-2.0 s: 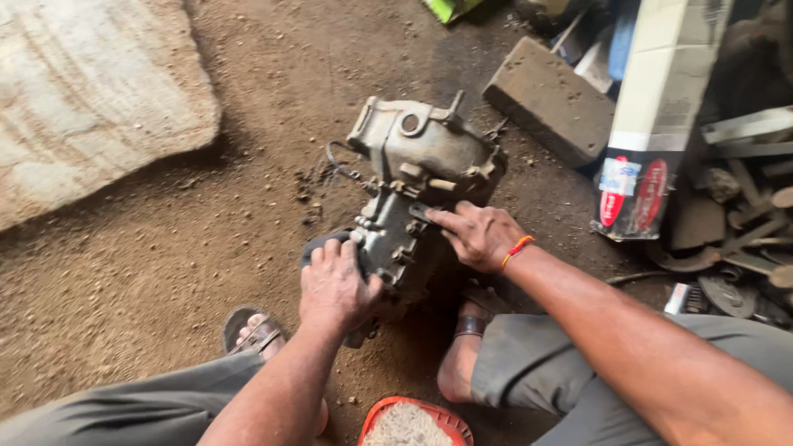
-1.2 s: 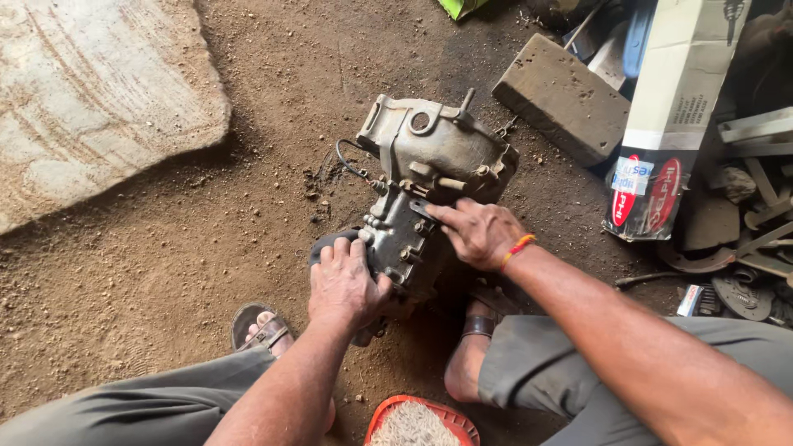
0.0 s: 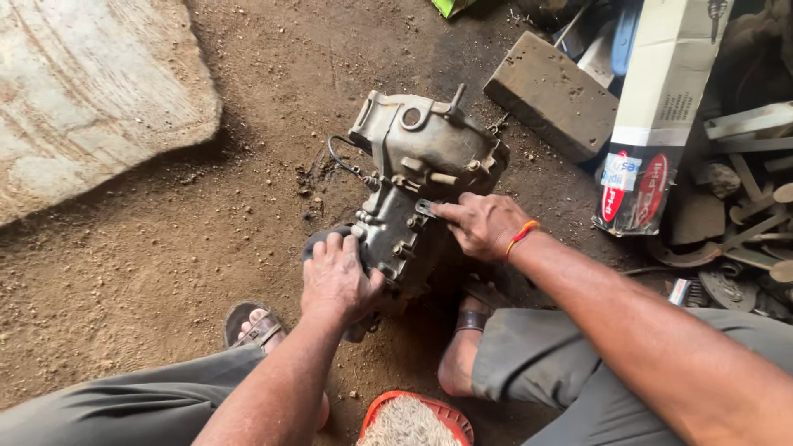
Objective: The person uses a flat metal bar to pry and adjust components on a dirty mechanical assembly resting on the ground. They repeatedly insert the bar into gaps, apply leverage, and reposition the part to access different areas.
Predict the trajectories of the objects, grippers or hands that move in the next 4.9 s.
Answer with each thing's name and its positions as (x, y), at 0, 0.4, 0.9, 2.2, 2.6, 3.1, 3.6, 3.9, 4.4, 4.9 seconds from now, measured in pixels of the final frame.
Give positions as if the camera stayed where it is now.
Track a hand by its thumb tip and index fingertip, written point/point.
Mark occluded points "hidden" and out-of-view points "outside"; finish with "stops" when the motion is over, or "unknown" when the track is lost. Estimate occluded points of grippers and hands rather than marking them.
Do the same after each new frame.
flat metal bar: (426, 208) (431, 208) (431, 200) (417, 199) (387, 365) (379, 346) (365, 319) (362, 319) (368, 307) (365, 317)
dark cloth rag: (322, 238) (320, 238) (320, 238) (320, 238) (336, 233) (331, 235) (337, 233) stops
left hand: (377, 270)/(352, 240) (375, 269)/(349, 240) (376, 271)/(350, 241) (374, 270)/(349, 245) (366, 256)/(354, 232) (368, 253)/(352, 241) (365, 247)/(356, 234) stops
right hand: (453, 227)/(432, 212) (440, 229)/(435, 201) (450, 208)/(445, 202) (429, 216)/(429, 210) (377, 277)/(374, 279) (385, 261)/(385, 270) (387, 232)/(385, 242) (384, 233)/(380, 243) (388, 231)/(385, 240) (382, 231)/(379, 239)

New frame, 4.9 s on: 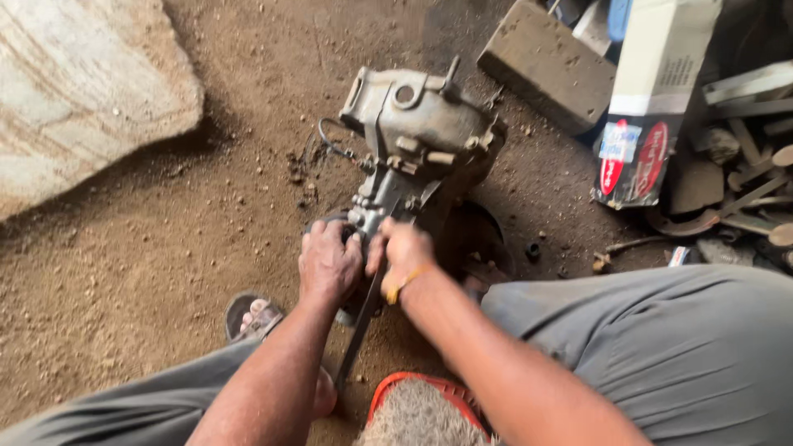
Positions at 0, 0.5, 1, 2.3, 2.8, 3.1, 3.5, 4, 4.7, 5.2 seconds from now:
flat metal bar: (367, 310) (365, 300) (375, 272) (371, 286) (377, 281) (314, 273) (321, 224) (330, 163) (350, 192) (343, 195)
dark cloth rag: (335, 224) (340, 227) (338, 223) (352, 258) (437, 231) (433, 219) (426, 194) (414, 191) (422, 179) (401, 175)
left hand: (356, 236)/(347, 226) (358, 239)/(351, 230) (357, 234)/(348, 229) (353, 199)/(358, 218) (359, 180)/(369, 196) (348, 175)/(341, 206) (304, 162)/(303, 176) (314, 182)/(307, 192) (319, 207)/(322, 219) (315, 210)/(316, 222)
right hand: (379, 221)/(376, 229) (381, 213)/(382, 223) (398, 197)/(395, 209) (359, 235)/(354, 212) (455, 215)/(455, 206) (454, 202)/(466, 203) (408, 215)/(435, 196) (404, 205)/(408, 200) (393, 210)/(403, 199) (392, 207)/(388, 196)

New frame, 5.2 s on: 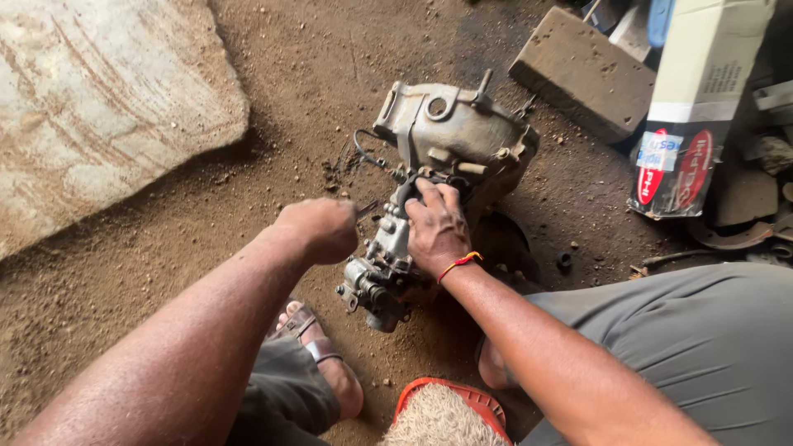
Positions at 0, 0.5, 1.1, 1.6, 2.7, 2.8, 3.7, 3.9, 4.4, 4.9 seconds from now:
flat metal bar: (367, 209) (365, 209) (363, 207) (373, 204) (273, 243) (266, 242) (266, 208) (268, 210) (268, 230) (272, 240)
dark cloth rag: (424, 188) (416, 192) (386, 214) (458, 177) (508, 136) (504, 139) (488, 135) (486, 137) (408, 181) (419, 173)
metal gearbox assembly: (434, 188) (432, 192) (423, 191) (415, 212) (421, 189) (421, 192) (414, 196) (412, 198) (415, 212) (407, 212)
left hand: (340, 224)/(341, 235) (342, 226)/(335, 242) (346, 229)/(339, 226) (357, 212)/(350, 219) (364, 203)/(353, 222) (366, 198)/(352, 215) (366, 191)/(354, 207) (373, 185)/(356, 194) (367, 205)/(362, 212) (371, 217)/(365, 220)
right hand: (415, 219)/(411, 209) (413, 216)/(410, 205) (403, 218)/(397, 192) (496, 177)/(479, 168) (532, 143)/(523, 126) (531, 146)/(519, 131) (513, 147)/(515, 128) (511, 148)/(511, 128) (438, 186)/(418, 170) (437, 184)/(431, 158)

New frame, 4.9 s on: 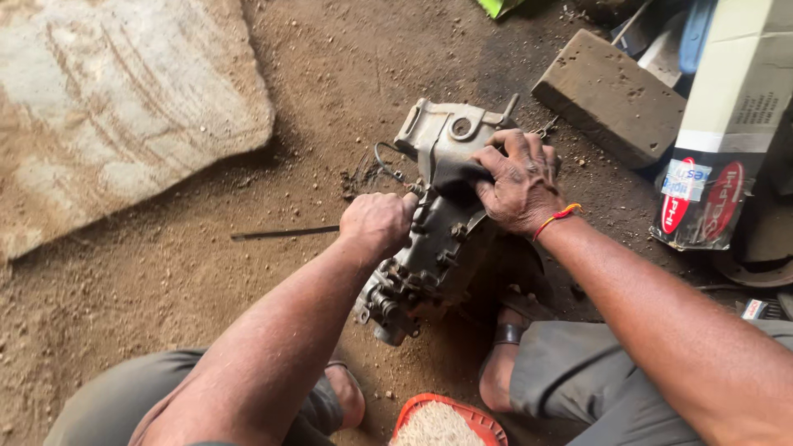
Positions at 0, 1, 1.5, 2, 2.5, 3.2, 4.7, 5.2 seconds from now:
flat metal bar: (312, 230) (305, 216) (307, 216) (300, 227) (305, 234) (304, 248) (315, 247) (312, 242)
dark cloth rag: (461, 177) (448, 176) (449, 178) (448, 175) (446, 176) (447, 176) (493, 118) (491, 115)
left hand: (409, 216)/(402, 219) (413, 183)/(384, 216) (410, 195)/(382, 219) (390, 206)/(389, 209) (395, 201)/(387, 210) (394, 211)/(386, 214) (406, 204)/(395, 215) (406, 192)/(394, 205)
right hand: (478, 189)/(474, 162) (468, 188)/(461, 159) (465, 189)/(462, 160) (464, 189)/(461, 160) (467, 185)/(461, 158) (463, 189)/(460, 159) (499, 138)/(515, 108) (498, 138)/(510, 109)

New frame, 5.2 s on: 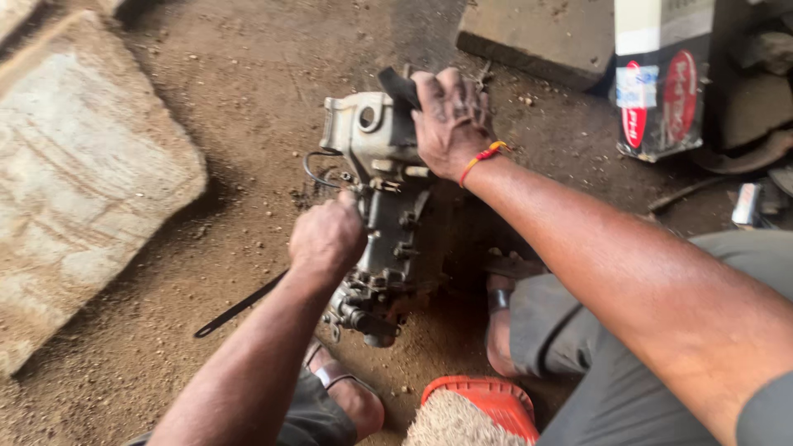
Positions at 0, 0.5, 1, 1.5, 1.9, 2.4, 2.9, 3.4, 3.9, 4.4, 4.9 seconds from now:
flat metal bar: (265, 290) (266, 293) (272, 284) (259, 300) (259, 307) (258, 315) (285, 261) (274, 288) (257, 309) (268, 277) (259, 289)
left hand: (343, 206)/(340, 221) (342, 212)/(341, 226) (349, 209)/(346, 220) (353, 229)/(343, 249) (351, 223)/(345, 236) (356, 235)/(346, 257) (374, 197)/(365, 227) (370, 246)/(361, 257) (373, 230)/(362, 236) (367, 215)/(356, 225) (368, 217)/(349, 239)
right hand: (417, 115)/(415, 81) (416, 116)/(416, 80) (418, 115)/(418, 78) (415, 120)/(416, 82) (419, 116)/(420, 82) (418, 115)/(419, 76) (407, 135)/(414, 76) (407, 132)/(416, 74) (407, 126)/(414, 66) (407, 131)/(416, 73) (406, 132)/(413, 75)

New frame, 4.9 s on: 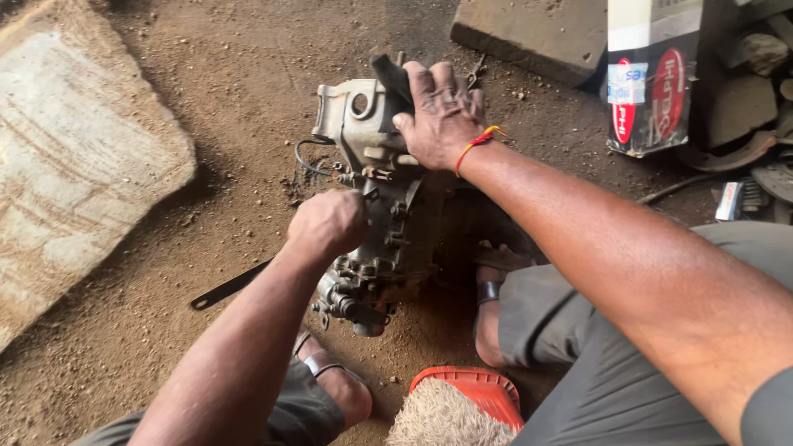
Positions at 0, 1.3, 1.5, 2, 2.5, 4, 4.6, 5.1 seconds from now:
flat metal bar: (250, 276) (229, 321) (359, 205) (259, 282) (276, 275) (294, 258) (286, 248) (280, 270)
left hand: (361, 207)/(342, 229) (369, 223)/(348, 245) (362, 216)/(343, 225) (358, 215)/(349, 218) (369, 206)/(360, 216) (378, 189)/(372, 186) (374, 205)/(377, 197) (361, 207)/(358, 208)

